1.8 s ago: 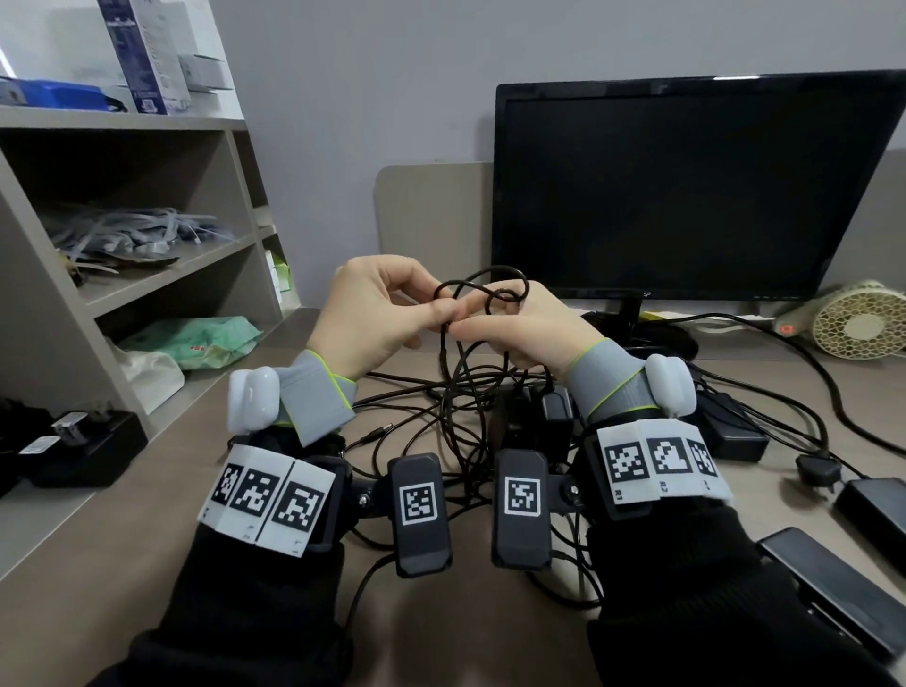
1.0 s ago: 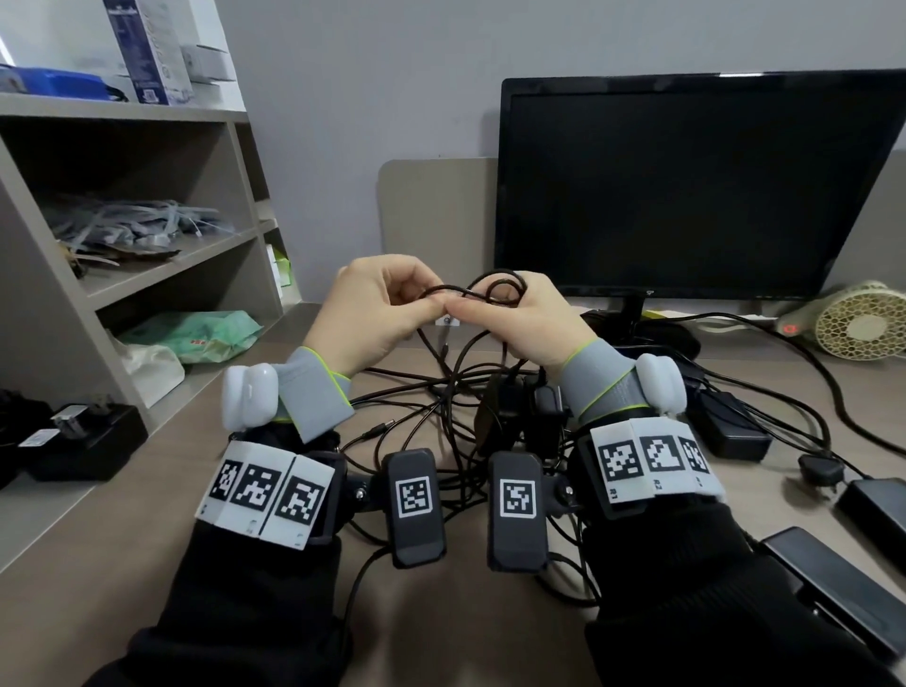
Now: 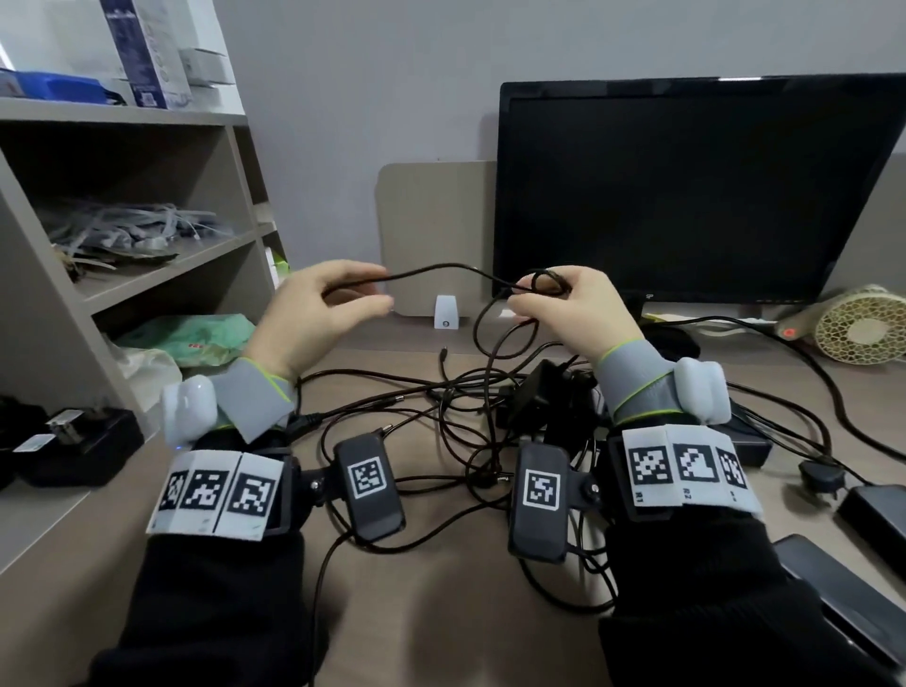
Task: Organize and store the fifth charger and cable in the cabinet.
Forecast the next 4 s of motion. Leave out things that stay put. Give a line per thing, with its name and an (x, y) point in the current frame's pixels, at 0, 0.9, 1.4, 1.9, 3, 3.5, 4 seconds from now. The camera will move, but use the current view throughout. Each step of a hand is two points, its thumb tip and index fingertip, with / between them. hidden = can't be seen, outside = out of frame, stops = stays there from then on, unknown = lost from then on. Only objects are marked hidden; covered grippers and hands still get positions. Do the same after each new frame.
black chargers with bundled cables: (549, 397) (536, 394) (538, 397) (531, 400) (559, 391) (533, 399) (540, 401)
left hand: (390, 295)/(388, 273) (438, 284)/(459, 295) (437, 324)/(443, 334) (420, 244)/(474, 322) (331, 367)/(343, 362) (486, 321)/(492, 288) (421, 261)/(420, 294)
right hand: (510, 297)/(511, 299) (486, 285)/(459, 275) (493, 285)/(466, 269) (480, 296)/(445, 279) (519, 277)/(507, 248) (487, 274)/(484, 272) (469, 274)/(468, 295)

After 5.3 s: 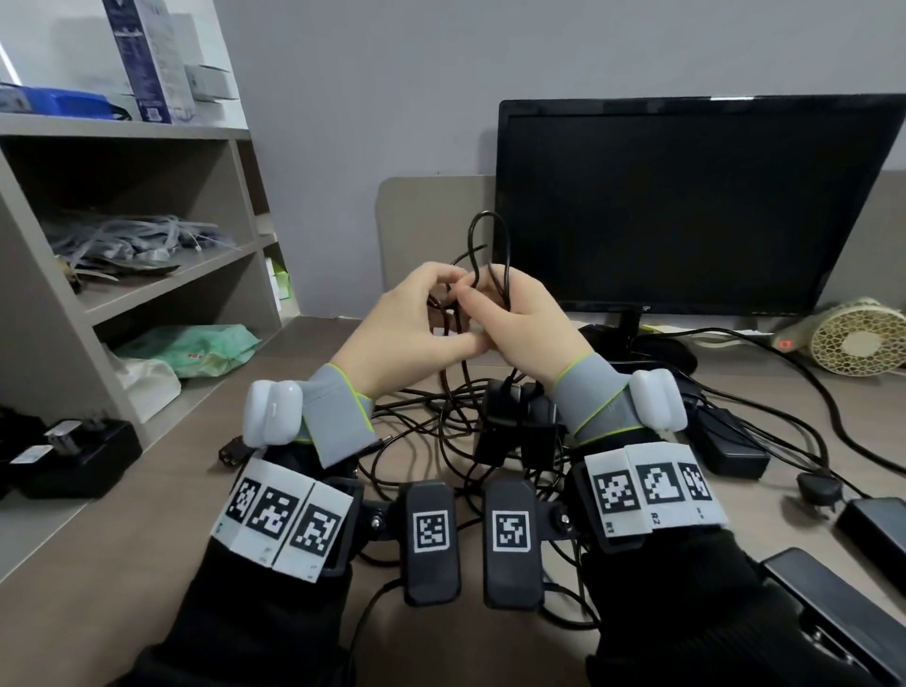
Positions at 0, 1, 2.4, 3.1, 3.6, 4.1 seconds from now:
black chargers with bundled cables: (515, 414) (587, 387) (255, 517) (180, 479) (156, 495) (159, 506)
left hand: (494, 336)/(480, 282) (355, 286)/(310, 329) (202, 187)/(188, 229) (214, 364)/(230, 330) (154, 389)/(162, 324) (183, 386)/(200, 365)
right hand: (458, 287)/(458, 301) (603, 212)/(607, 230) (124, 386)/(156, 355) (184, 279)/(172, 325) (159, 271)/(114, 300) (92, 320)/(104, 323)

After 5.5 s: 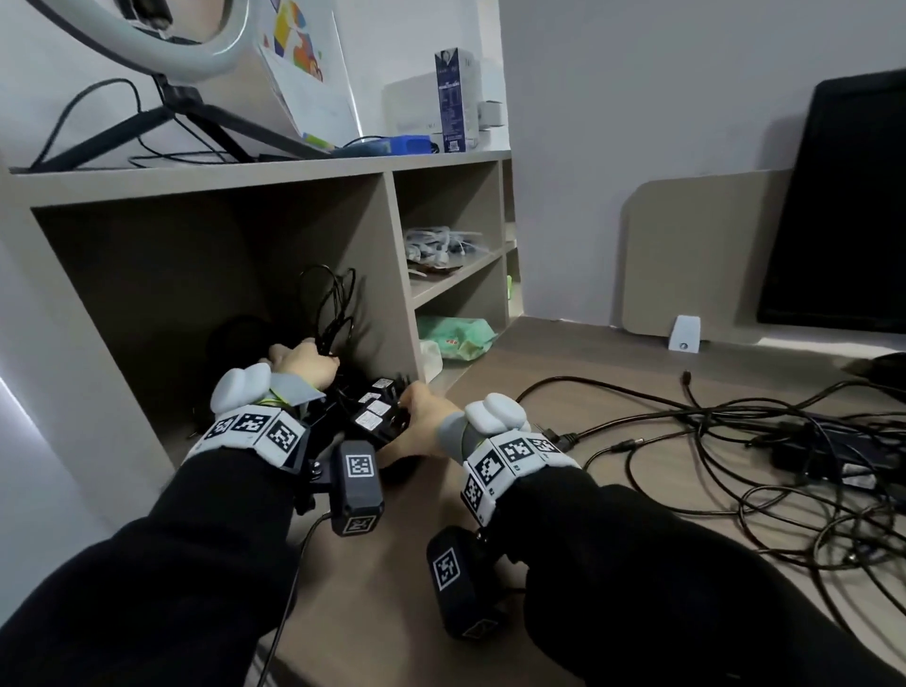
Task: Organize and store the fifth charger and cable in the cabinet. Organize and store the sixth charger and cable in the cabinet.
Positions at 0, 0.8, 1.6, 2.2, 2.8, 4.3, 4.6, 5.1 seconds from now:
black chargers with bundled cables: (368, 408) (383, 413) (384, 417) (381, 407) stops
black chargers with long cables: hidden hidden hidden hidden outside (887, 503) (872, 500) outside
left hand: (331, 356)/(309, 349) (381, 322)/(369, 297) (373, 398)/(382, 400) (689, 373)/(695, 374) outside (729, 384)/(734, 386) (707, 373)/(715, 376) (851, 422)/(855, 383)
right hand: (359, 466)/(401, 409) (376, 458)/(401, 439) (393, 464)/(398, 431) (701, 412)/(692, 396) outside (843, 423)/(847, 447) (794, 460)/(843, 451) (856, 395)/(874, 390)

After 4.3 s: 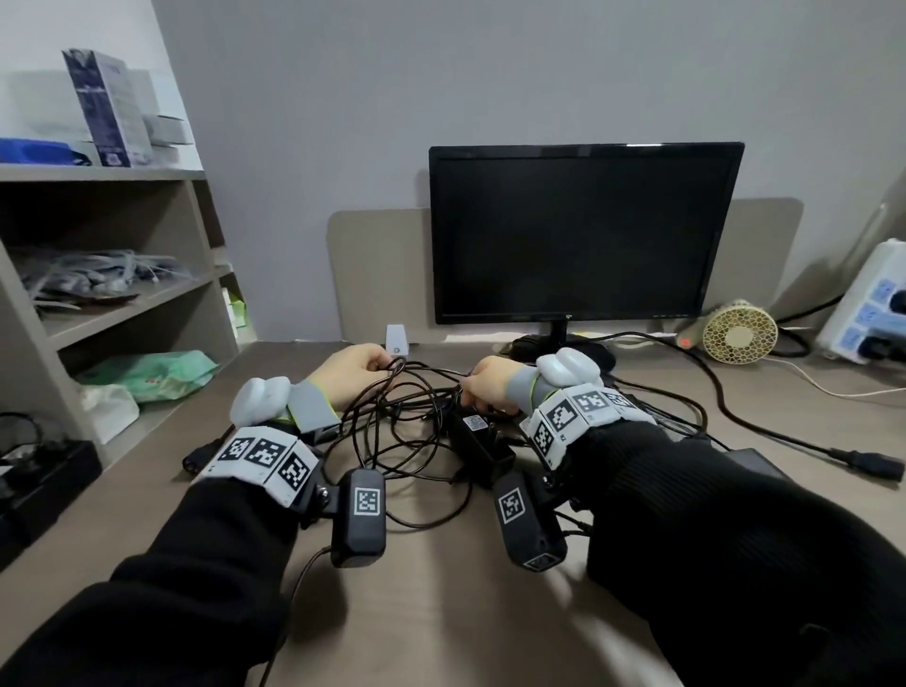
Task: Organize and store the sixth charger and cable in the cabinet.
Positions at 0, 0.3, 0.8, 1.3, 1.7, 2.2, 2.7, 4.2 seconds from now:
black chargers with long cables: (478, 439) (474, 440) (484, 410) (470, 380) (492, 380) (482, 394) (518, 357) (475, 393)
left hand: (394, 376)/(396, 377) (380, 370)/(387, 372) (446, 388)/(451, 361) (447, 338)/(437, 345) (402, 295)/(401, 297) (434, 340)/(420, 353) (389, 345)/(385, 367) (418, 300)/(409, 302)
right hand: (463, 390)/(465, 406) (441, 425)/(465, 410) (456, 369)/(459, 364) (451, 313)/(454, 299) (449, 323)/(430, 320) (439, 319)/(431, 340) (522, 265)/(503, 275) (422, 315)/(433, 329)

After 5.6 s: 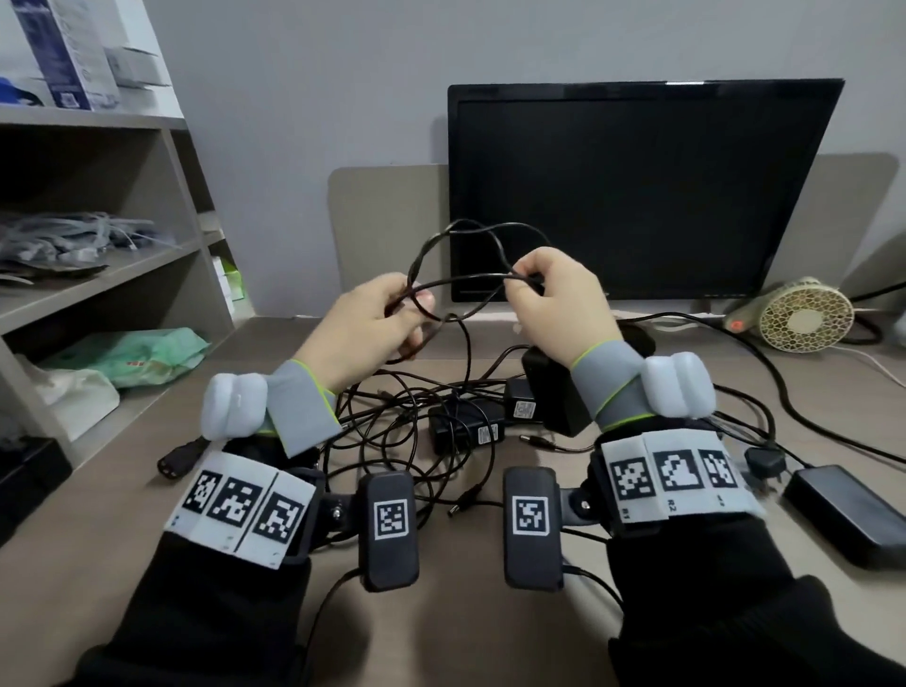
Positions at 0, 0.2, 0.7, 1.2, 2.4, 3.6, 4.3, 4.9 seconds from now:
black chargers with long cables: (555, 382) (542, 388) (536, 398) (570, 381) (572, 377) (521, 396) (563, 384) (576, 381)
left hand: (429, 297)/(428, 315) (433, 308)/(424, 346) (465, 299)/(461, 299) (373, 281)/(369, 286) (327, 354)/(327, 337) (446, 290)/(451, 289) (380, 307)/(376, 305) (320, 324)/(318, 318)
right hand: (510, 274)/(510, 280) (499, 287)/(500, 294) (489, 289)/(508, 312) (539, 265)/(546, 287) (553, 257)/(558, 272) (443, 298)/(443, 290) (527, 277)/(526, 296) (522, 284)/(516, 290)

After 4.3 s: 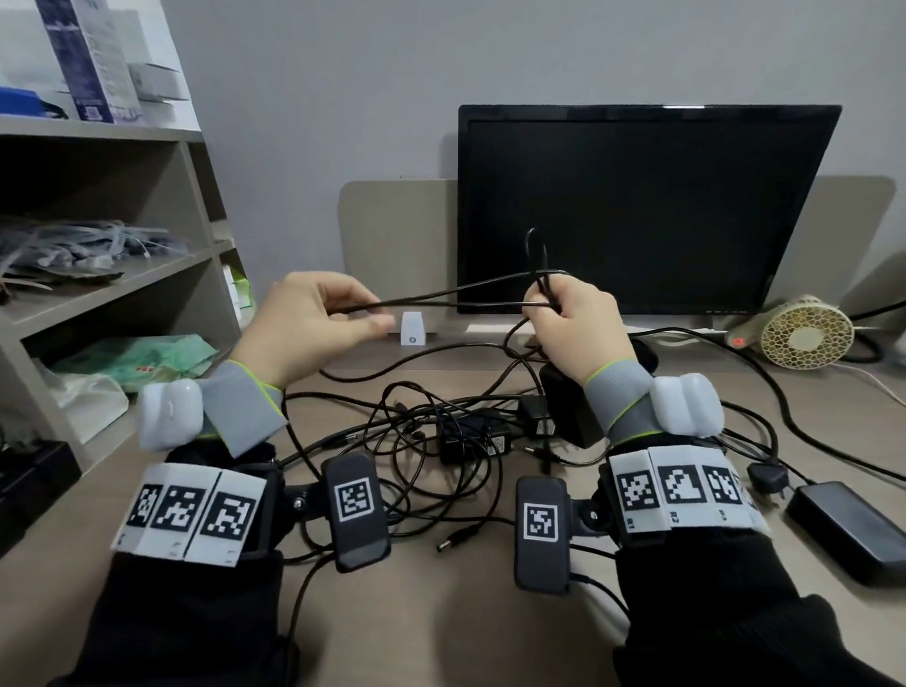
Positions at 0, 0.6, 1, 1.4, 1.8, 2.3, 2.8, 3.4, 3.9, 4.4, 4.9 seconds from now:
black chargers with long cables: (569, 397) (582, 394) (567, 408) (549, 416) (518, 423) (538, 422) (544, 418) (566, 403) (606, 402) (605, 406) (581, 403)
left hand: (391, 318)/(387, 316) (331, 333)/(328, 327) (436, 338)/(434, 302) (424, 298)/(416, 322) (422, 320)/(410, 291) (444, 341)/(460, 325) (442, 345)/(464, 326) (411, 235)/(444, 219) (335, 259)/(360, 283) (328, 359)/(377, 327) (471, 252)/(458, 273)
right hand: (535, 291)/(533, 310) (529, 298)/(523, 304) (506, 303)/(508, 319) (468, 332)/(464, 360) (486, 332)/(480, 358) (492, 327)/(493, 342) (476, 326)/(493, 350) (518, 283)/(565, 311) (584, 291)/(610, 317) (571, 287)/(607, 321) (556, 276)/(594, 310)

